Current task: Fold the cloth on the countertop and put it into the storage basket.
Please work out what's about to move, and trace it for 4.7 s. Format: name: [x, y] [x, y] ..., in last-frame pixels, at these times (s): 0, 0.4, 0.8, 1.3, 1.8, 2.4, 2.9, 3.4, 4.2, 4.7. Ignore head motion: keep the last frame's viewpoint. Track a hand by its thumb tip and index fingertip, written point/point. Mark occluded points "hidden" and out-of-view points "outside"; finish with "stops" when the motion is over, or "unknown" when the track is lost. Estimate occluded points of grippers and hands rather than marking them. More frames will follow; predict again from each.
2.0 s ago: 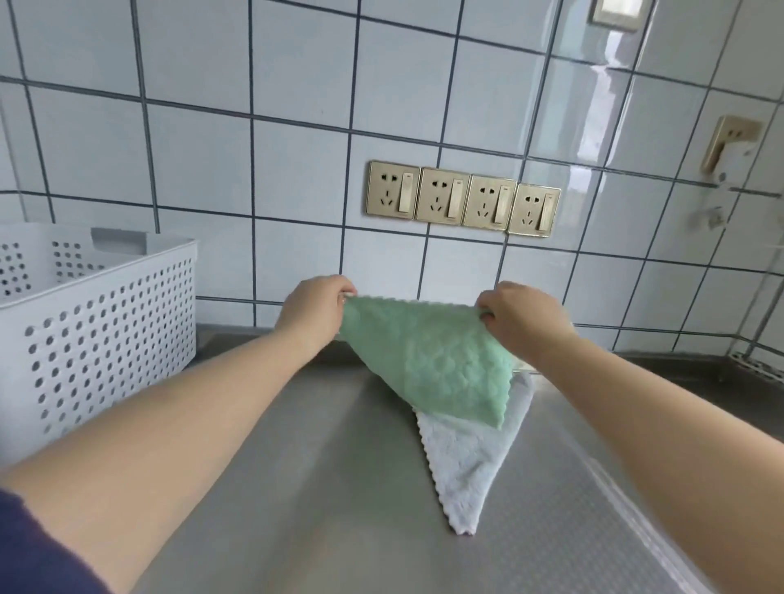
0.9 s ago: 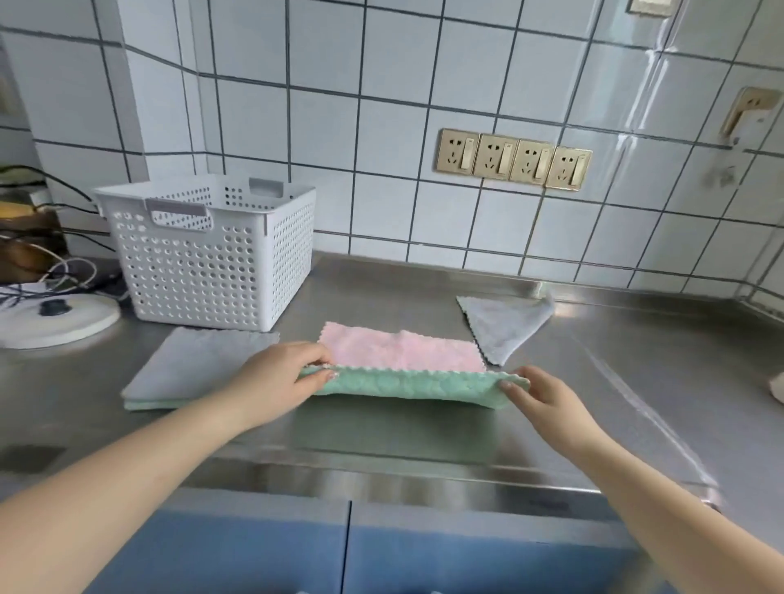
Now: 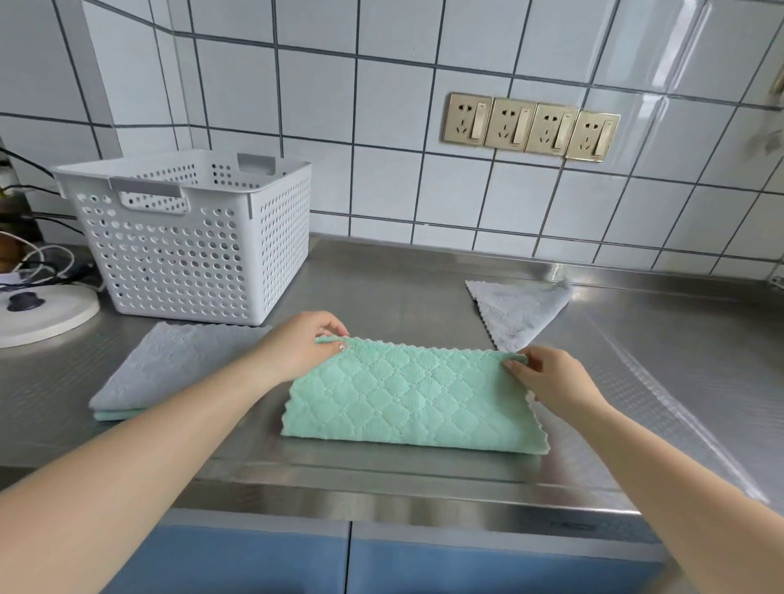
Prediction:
green cloth with pink underside: [414, 396] [413, 391] [413, 392] [416, 397] [397, 382] [412, 429] [405, 436] [409, 408] [405, 369] [404, 385]
left hand: [346, 345]/[348, 339] [345, 346]/[345, 341] [405, 379]/[415, 348] [379, 385]/[357, 347] [411, 450]/[417, 447] [339, 423]/[349, 419] [317, 493]/[374, 429] [362, 430]/[374, 436] [373, 339]/[365, 349] [391, 343]/[397, 335]
right hand: [509, 360]/[515, 375] [497, 362]/[503, 367] [416, 376]/[406, 348] [462, 395]/[462, 365] [436, 370]/[394, 362] [471, 399]/[434, 399] [487, 506]/[438, 440] [459, 458]/[448, 451] [437, 354]/[453, 368] [405, 345]/[404, 332]

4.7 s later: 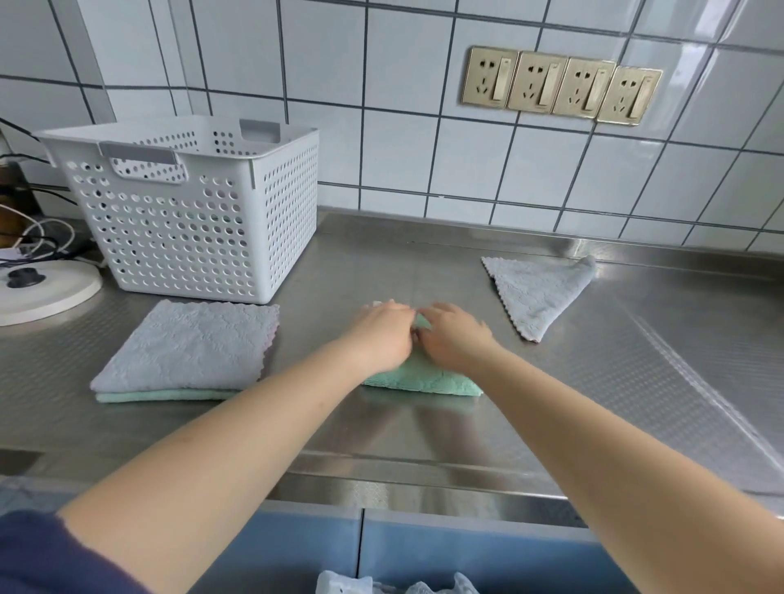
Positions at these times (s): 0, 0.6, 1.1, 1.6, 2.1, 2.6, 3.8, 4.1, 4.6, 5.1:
green cloth with pink underside: [419, 367] [418, 355] [423, 351] [351, 323] [213, 323] [207, 330] stops
left hand: [405, 324]/[411, 315] [401, 335]/[388, 306] [389, 335]/[387, 315] [303, 313]/[307, 283] [146, 316]/[154, 284] [155, 294]/[159, 259] [367, 288]/[373, 281] [453, 304]/[458, 298] [511, 321]/[524, 321] [530, 281]/[536, 285]
right hand: [419, 325]/[418, 311] [433, 338]/[446, 321] [465, 344]/[466, 327] [402, 323]/[391, 305] [252, 319]/[244, 306] [256, 300]/[254, 292] [425, 302]/[420, 295] [506, 320]/[510, 317] [529, 312]/[528, 323] [551, 293]/[547, 297]

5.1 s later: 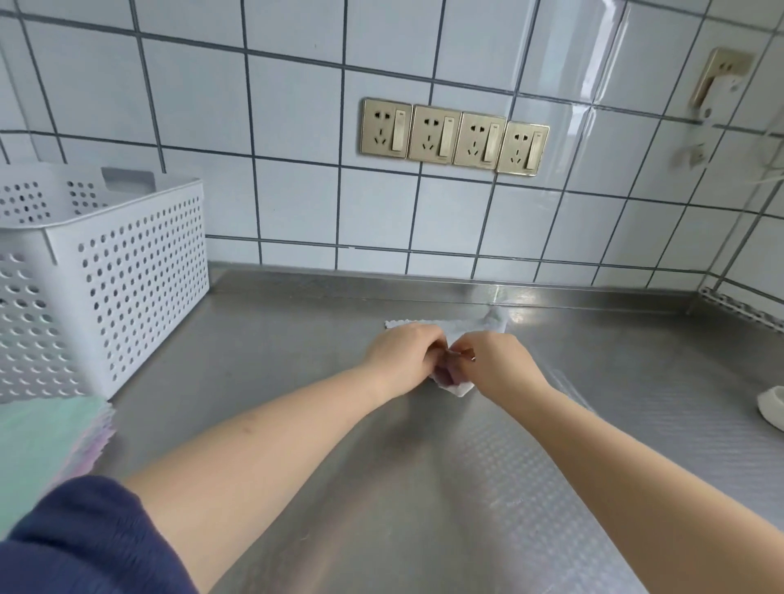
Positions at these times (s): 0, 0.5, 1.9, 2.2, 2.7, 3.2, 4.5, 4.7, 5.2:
purple cloth with gray underside: [451, 349] [412, 344] [333, 233] [331, 378] [326, 529] [341, 480] [348, 472] [347, 475] [330, 490]
left hand: [435, 347]/[443, 349] [367, 300]/[378, 309] [212, 116]/[223, 124] [190, 360]/[202, 366] [175, 552]/[170, 564] [212, 420]/[214, 421] [283, 458]/[273, 410] [291, 474]/[295, 429] outside/[280, 592]
right hand: [457, 360]/[455, 363] [467, 260]/[444, 260] [458, 162]/[449, 162] [451, 364]/[441, 368] [452, 532]/[442, 546] [439, 438]/[440, 442] [383, 481]/[403, 434] [379, 455]/[380, 431] [361, 451]/[324, 449]

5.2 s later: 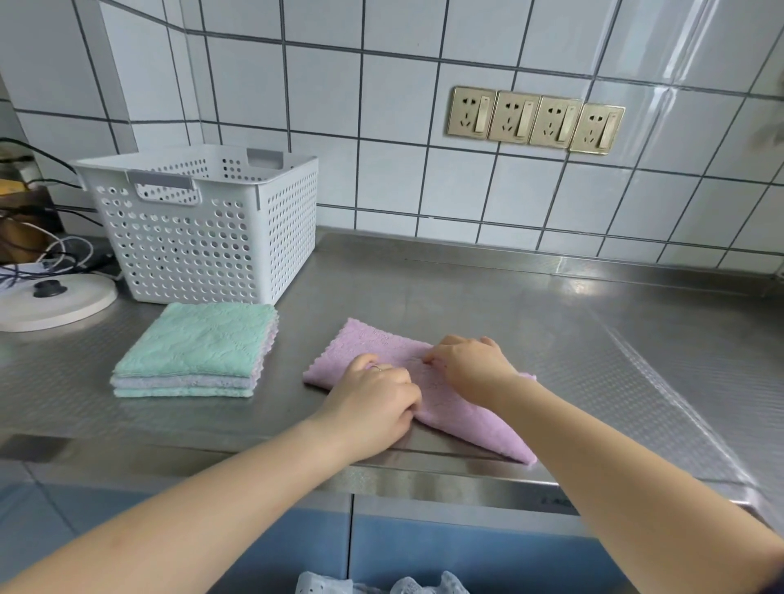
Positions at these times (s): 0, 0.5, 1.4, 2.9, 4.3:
purple cloth with gray underside: [423, 388] [411, 415] [414, 385] [407, 367] [407, 362]
left hand: [398, 424]/[404, 426] [351, 387]/[364, 385] [370, 413]/[387, 410] [396, 355]/[400, 339] [361, 353]/[367, 328]
right hand: [449, 359]/[420, 358] [468, 391]/[447, 395] [466, 410]/[459, 422] [409, 358]/[401, 348] [454, 360]/[448, 340]

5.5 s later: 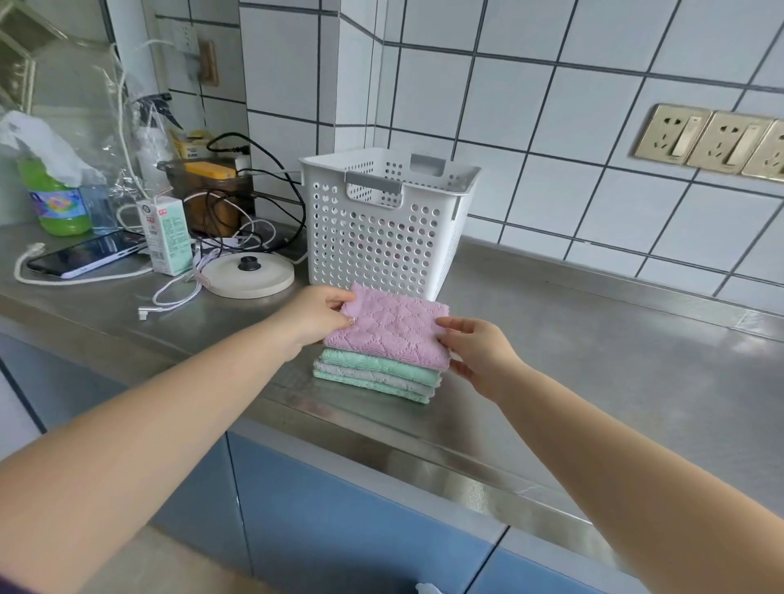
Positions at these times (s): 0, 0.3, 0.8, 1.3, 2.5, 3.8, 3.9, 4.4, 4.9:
green cloth with pink underside: [380, 366] [380, 366] [380, 366] [380, 366] [550, 343] [461, 102] [435, 94] [401, 147] [398, 190]
purple cloth with gray underside: [392, 327] [390, 329] [390, 329] [392, 329] [547, 306] [472, 75] [448, 69] [410, 129] [403, 170]
pair of folded gray and green cloths: [374, 382] [374, 382] [374, 382] [374, 382] [542, 356] [456, 128] [430, 120] [399, 163] [394, 205]
left hand: [346, 324]/[352, 295] [368, 272]/[377, 264] [380, 320]/[377, 294] [369, 304]/[338, 301] [510, 311]/[516, 315] [434, 89]/[435, 111] [415, 86]/[420, 103] [390, 137]/[391, 142] [386, 172]/[385, 168]
right hand: [437, 337]/[431, 324] [435, 287]/[429, 277] [392, 325]/[403, 317] [433, 312]/[438, 336] [572, 312]/[557, 318] [507, 94]/[491, 120] [482, 89]/[469, 115] [429, 143]/[429, 157] [421, 187]/[424, 205]

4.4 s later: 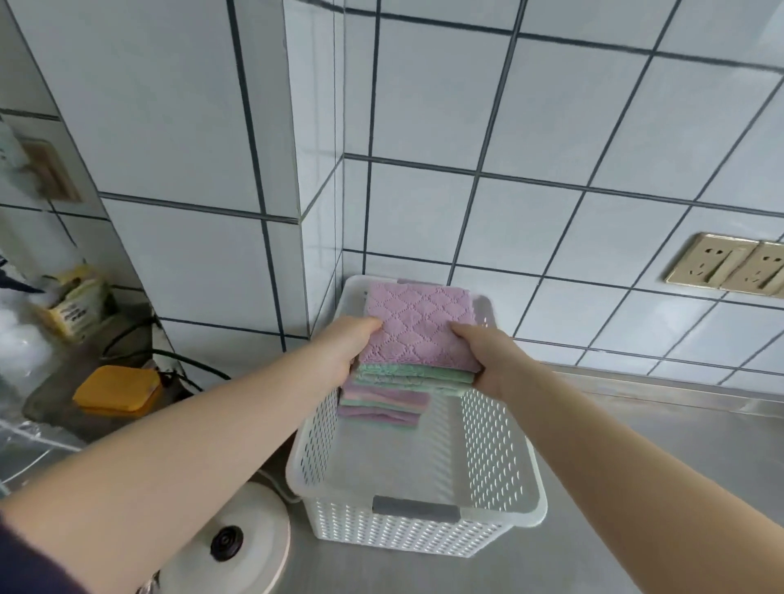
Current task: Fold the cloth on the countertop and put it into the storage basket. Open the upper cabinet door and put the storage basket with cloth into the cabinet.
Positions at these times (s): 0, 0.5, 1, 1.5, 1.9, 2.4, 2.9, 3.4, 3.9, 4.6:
green cloth with pink underside: [416, 371] [400, 371] [411, 380] [406, 388] [406, 388] [398, 384] [396, 386] [383, 381] stops
purple cloth with gray underside: [419, 326] [399, 331] [408, 341] [397, 342] [397, 342] [390, 344] [388, 343] stops
pair of folded gray and green cloths: [413, 383] [396, 384] [405, 392] [404, 399] [404, 399] [398, 397] [398, 397] [382, 394] stops
left hand: [386, 322]/[390, 331] [374, 329]/[376, 335] [399, 329]/[390, 296] [396, 353]/[383, 328] [395, 335]/[386, 320] [393, 339]/[403, 385] [376, 356]/[392, 383] [377, 344]/[380, 370] [413, 332]/[437, 341] unknown
right hand: [440, 326]/[438, 334] [420, 334]/[423, 345] [426, 339]/[424, 347] [404, 347]/[417, 341] [429, 338]/[435, 350] [416, 333]/[408, 363] [406, 359]/[401, 369] [424, 333]/[429, 344] [502, 353]/[494, 349] unknown

